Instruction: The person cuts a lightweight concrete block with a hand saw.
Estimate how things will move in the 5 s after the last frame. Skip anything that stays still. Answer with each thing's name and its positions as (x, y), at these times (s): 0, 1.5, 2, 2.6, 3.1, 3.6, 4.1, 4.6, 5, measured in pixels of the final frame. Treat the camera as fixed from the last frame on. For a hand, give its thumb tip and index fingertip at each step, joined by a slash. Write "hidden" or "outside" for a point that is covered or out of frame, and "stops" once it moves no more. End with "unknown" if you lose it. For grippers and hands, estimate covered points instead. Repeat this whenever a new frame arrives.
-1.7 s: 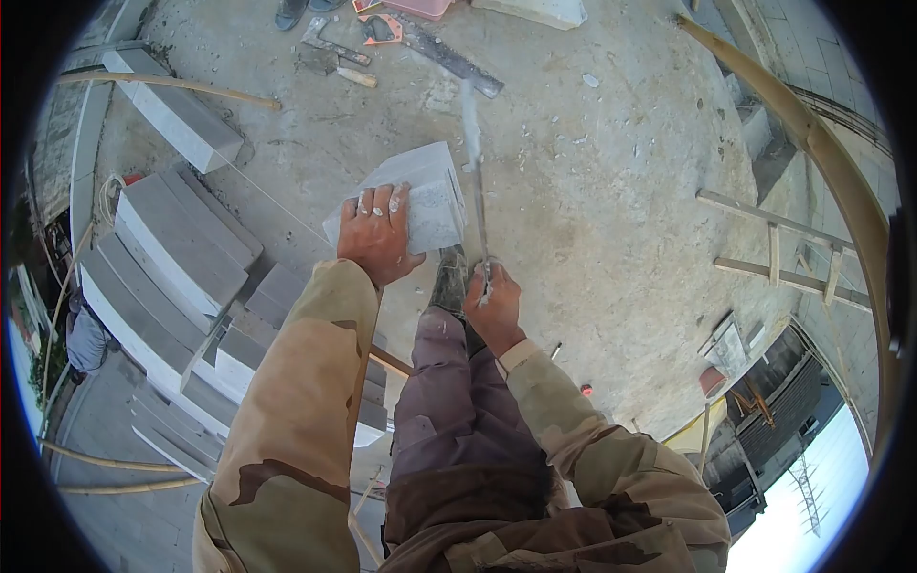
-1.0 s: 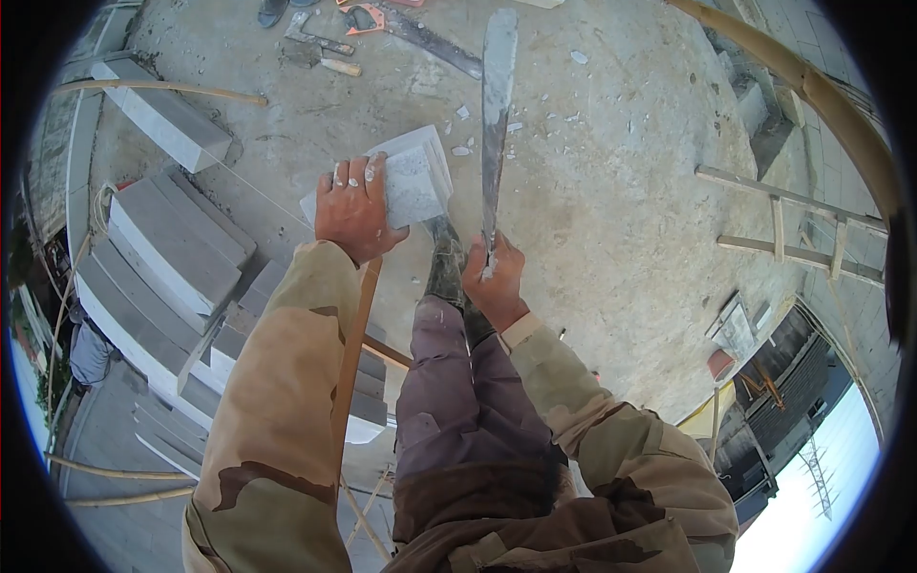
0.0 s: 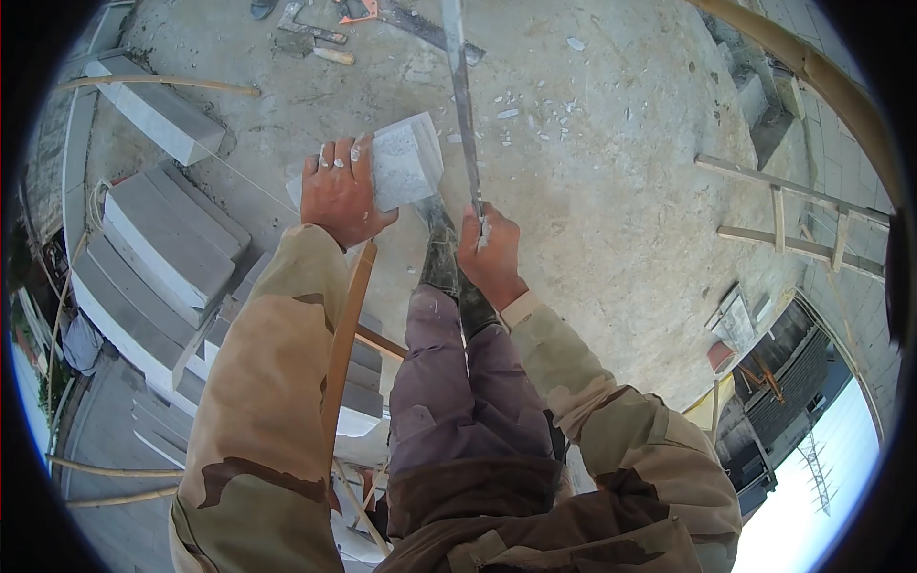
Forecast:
long-bladed machete: (466, 122) (505, 106) (534, 132) (440, 147) (512, 103) (421, 137) (423, 139) (467, 105) (469, 115)
right hand: (463, 212)/(465, 221) (468, 189)/(468, 199) (473, 233)/(470, 234) (461, 237)/(463, 249) (479, 230)/(472, 240) (445, 232)/(450, 242) (446, 239)/(454, 242) (458, 226)/(461, 229) (456, 229)/(460, 233)

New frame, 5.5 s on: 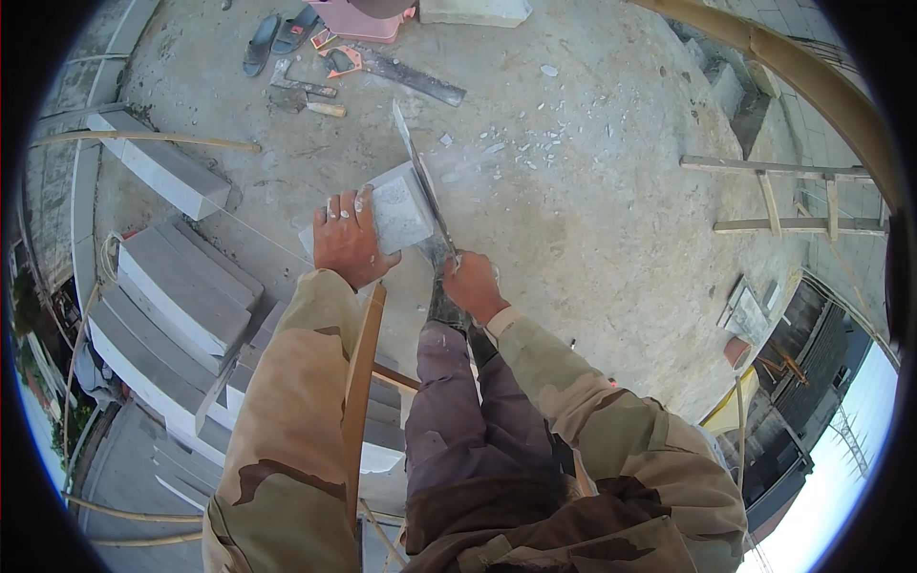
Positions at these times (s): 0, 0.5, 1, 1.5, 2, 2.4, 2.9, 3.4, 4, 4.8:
tapered gray concrete block: (387, 212) (386, 209) (357, 189) (359, 179) (370, 181) (376, 179) (376, 179) (370, 177) (367, 157) (354, 136)
long-bladed machete: (427, 186) (435, 176) (443, 126) (433, 140) (419, 170) (419, 174) (425, 146) (423, 178) (460, 110) (434, 96)
left hand: (390, 251)/(364, 184) (390, 256)/(363, 191) (392, 256)/(370, 193) (388, 241)/(373, 191) (397, 256)/(372, 192) (393, 249)/(371, 186) (389, 249)/(369, 185) (387, 246)/(370, 183) (361, 198)/(344, 131) (346, 174)/(327, 108)
right hand: (446, 254)/(456, 264) (456, 245)/(462, 256) (451, 206)/(456, 222) (444, 212)/(452, 225) (444, 229)/(453, 235) (449, 231)/(458, 236) (449, 217)/(452, 219) (449, 231)/(455, 236) (448, 192)/(450, 198) (429, 188)/(436, 196)

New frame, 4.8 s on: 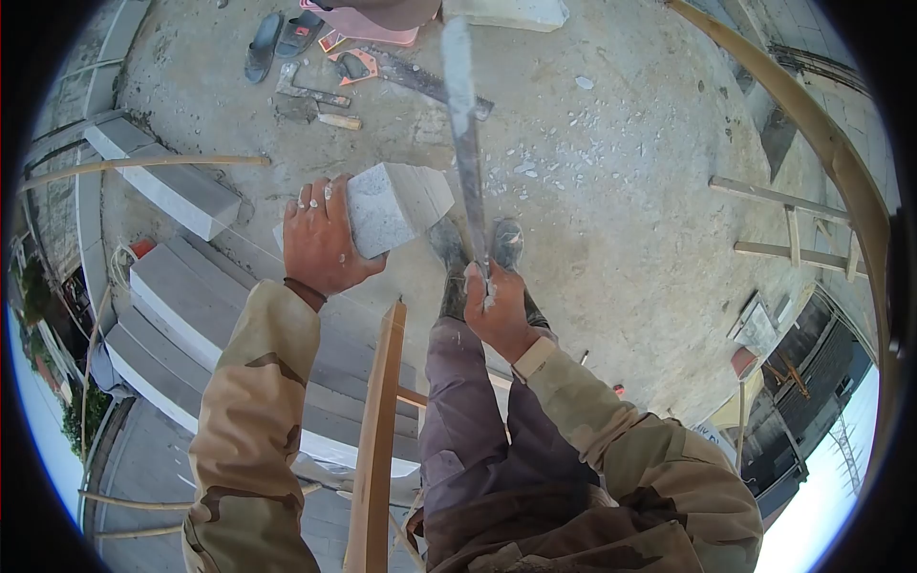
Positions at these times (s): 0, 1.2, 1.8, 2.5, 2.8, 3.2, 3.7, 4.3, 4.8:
tapered gray concrete block: (375, 212) (381, 218) (371, 207) (354, 176) (358, 174) (368, 172) (371, 174) (378, 189) (384, 215)
long-bladed machete: (467, 155) (442, 166) (437, 175) (431, 171) (423, 168) (428, 169) (429, 147) (434, 173) (433, 174)
left hand: (370, 254)/(341, 179) (375, 260)/(352, 188) (368, 256)/(337, 180) (351, 213)/(323, 138) (353, 207)/(321, 133) (346, 205)/(318, 127) (349, 206)/(324, 133) (358, 231)/(334, 158) (374, 262)/(348, 188)
right hand: (461, 273)/(468, 273) (460, 270)/(467, 276) (462, 262)/(468, 268) (454, 231)/(463, 237) (449, 231)/(456, 237) (451, 232)/(459, 238) (455, 229)/(462, 235) (456, 233)/(463, 240) (460, 242)/(467, 250)

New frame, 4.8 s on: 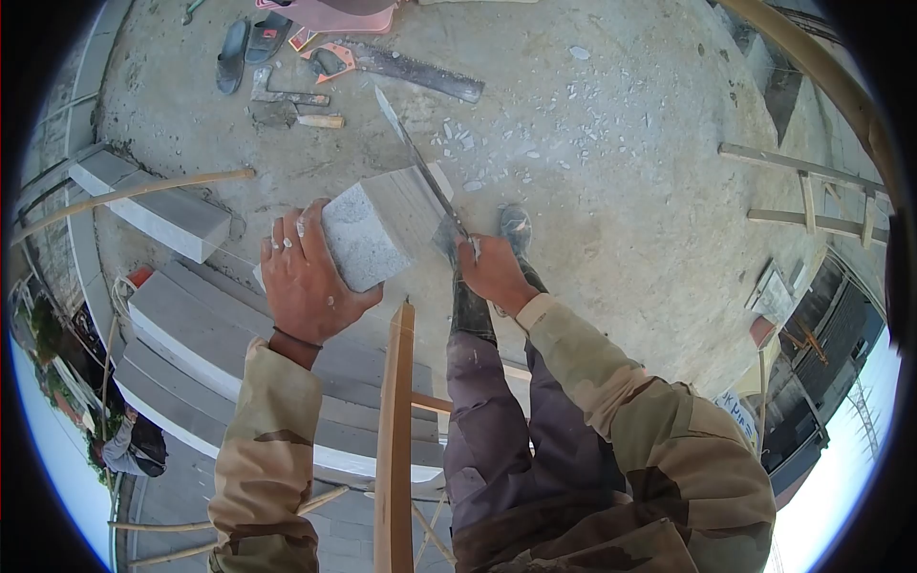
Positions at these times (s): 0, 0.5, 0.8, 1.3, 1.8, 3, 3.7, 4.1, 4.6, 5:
tapered gray concrete block: (367, 226) (369, 227) (372, 227) (377, 216) (378, 217) (382, 217) (391, 209) (392, 221) (377, 237) (378, 246)
long-bladed machete: (423, 169) (445, 144) (439, 136) (430, 175) (436, 142) (436, 180) (430, 165) (419, 161) (440, 191) (455, 182)
left hand: (363, 281)/(319, 202) (363, 280)/(318, 204) (365, 279)/(321, 202) (359, 272)/(320, 196) (364, 273)/(323, 197) (353, 267)/(317, 192) (358, 272)/(324, 195) (373, 280)/(332, 209) (408, 314)/(352, 246) (418, 325)/(368, 265)
right hand: (460, 243)/(470, 250) (460, 243)/(469, 248) (464, 242)/(469, 246) (464, 241)/(472, 246) (465, 231)/(475, 236) (466, 237)/(470, 241) (465, 238)/(469, 241) (461, 242)/(468, 248) (471, 255)/(476, 255) (479, 257)/(482, 261)

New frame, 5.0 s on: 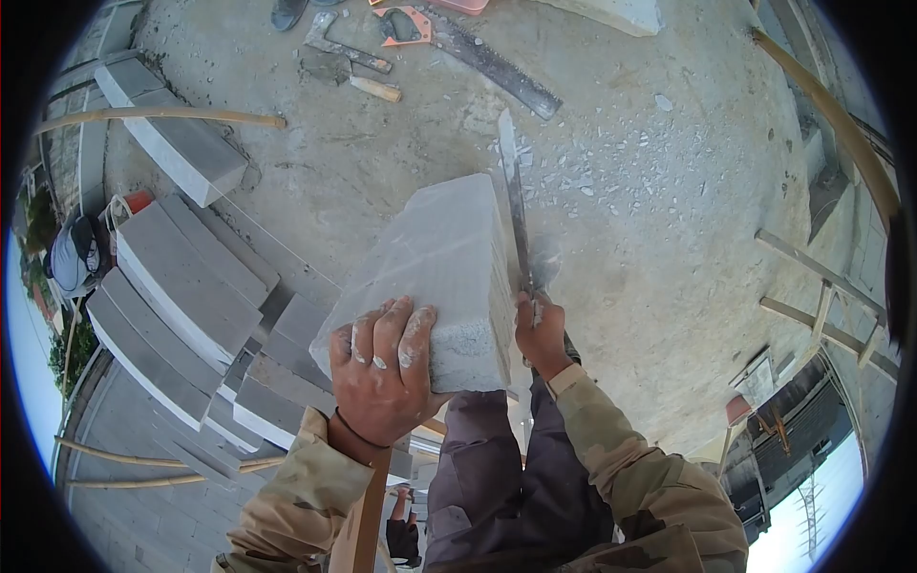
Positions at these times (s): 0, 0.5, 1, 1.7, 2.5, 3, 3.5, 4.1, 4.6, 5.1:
tapered gray concrete block: (434, 279) (433, 278) (439, 273) (468, 259) (454, 244) (457, 248) (456, 249) (458, 240) (458, 245) (461, 236)
long-bladed machete: (516, 208) (494, 208) (510, 191) (500, 189) (526, 160) (491, 188) (513, 162) (509, 166) (484, 189) (442, 220)
left hand: (455, 378)/(422, 308) (463, 373)/(422, 305) (469, 380)/(427, 306) (432, 328)/(403, 235) (408, 314)/(384, 209) (416, 321)/(385, 211) (415, 316)/(387, 209) (408, 312)/(378, 202) (411, 317)/(377, 209) (408, 303)/(402, 207)
right hand: (521, 298)/(520, 301) (513, 282)/(518, 285) (519, 280)/(519, 287) (513, 270)/(515, 273) (523, 257)/(523, 254) (505, 256)/(509, 263) (518, 256)/(518, 265) (518, 261)/(518, 267) (502, 264)/(504, 276) (499, 329)/(506, 315)

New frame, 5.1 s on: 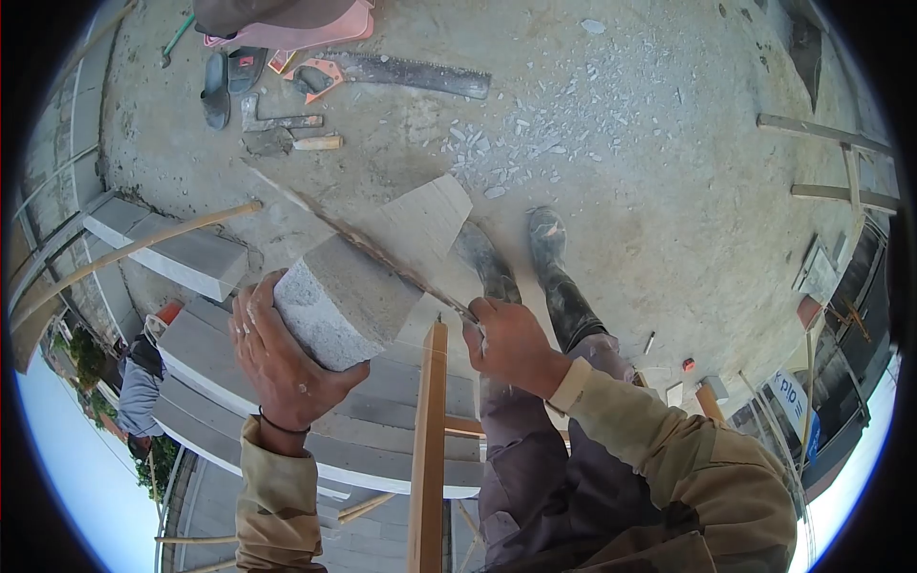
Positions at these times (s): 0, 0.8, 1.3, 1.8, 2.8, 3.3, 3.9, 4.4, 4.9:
tapered gray concrete block: (364, 269) (353, 285) (381, 319) (375, 329) (370, 341) (392, 331) (396, 310) (330, 241) (307, 212)
long-bladed machete: (372, 252) (450, 202) (465, 228) (479, 243) (471, 248) (462, 218) (445, 184) (425, 180) (442, 173)
left hand: (348, 343)/(288, 274) (347, 350)/(277, 275) (444, 403)/(388, 368) (441, 401)/(391, 371) (441, 413)/(386, 369) (444, 409)/(385, 370) (383, 377)/(325, 320) (306, 307)/(239, 223) (267, 251)/(215, 164)
right hand: (466, 334)/(471, 318) (487, 267)/(499, 274) (503, 299)/(513, 309) (504, 314)/(510, 315) (509, 324)/(517, 326) (504, 276)/(511, 275) (499, 273)/(508, 276) (474, 235)/(486, 236) (475, 227)/(485, 234)

